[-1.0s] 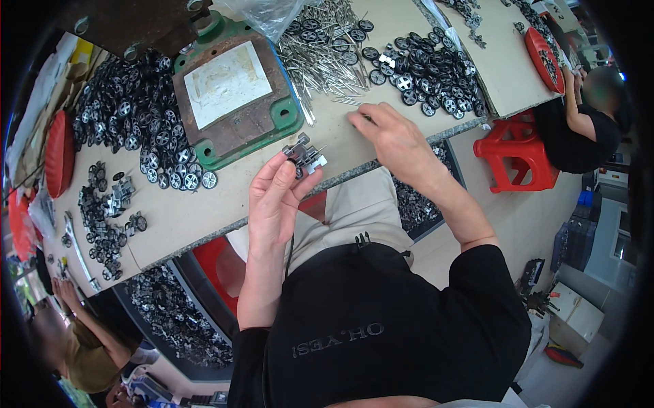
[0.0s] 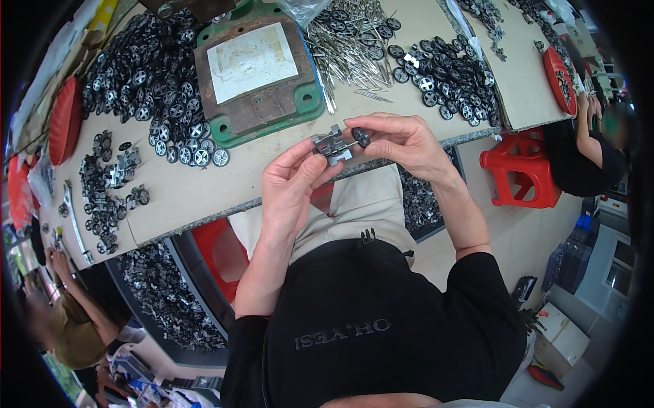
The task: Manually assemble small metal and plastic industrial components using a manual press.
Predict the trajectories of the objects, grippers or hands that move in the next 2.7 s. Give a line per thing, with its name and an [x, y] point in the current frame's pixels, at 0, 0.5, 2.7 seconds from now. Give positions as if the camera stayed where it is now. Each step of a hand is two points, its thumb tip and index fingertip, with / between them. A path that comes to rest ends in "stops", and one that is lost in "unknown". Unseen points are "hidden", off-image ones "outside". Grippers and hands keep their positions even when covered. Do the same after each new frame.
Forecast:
small gray toy car chassis with axle: [332, 146] [328, 146] [240, 56]
small black plastic wheel: [361, 137] [351, 136] [243, 44]
left hand: [318, 159]/[321, 136] [324, 162]/[317, 137] [252, 51]/[213, 25]
right hand: [367, 149]/[347, 122] [353, 150]/[343, 137] unknown

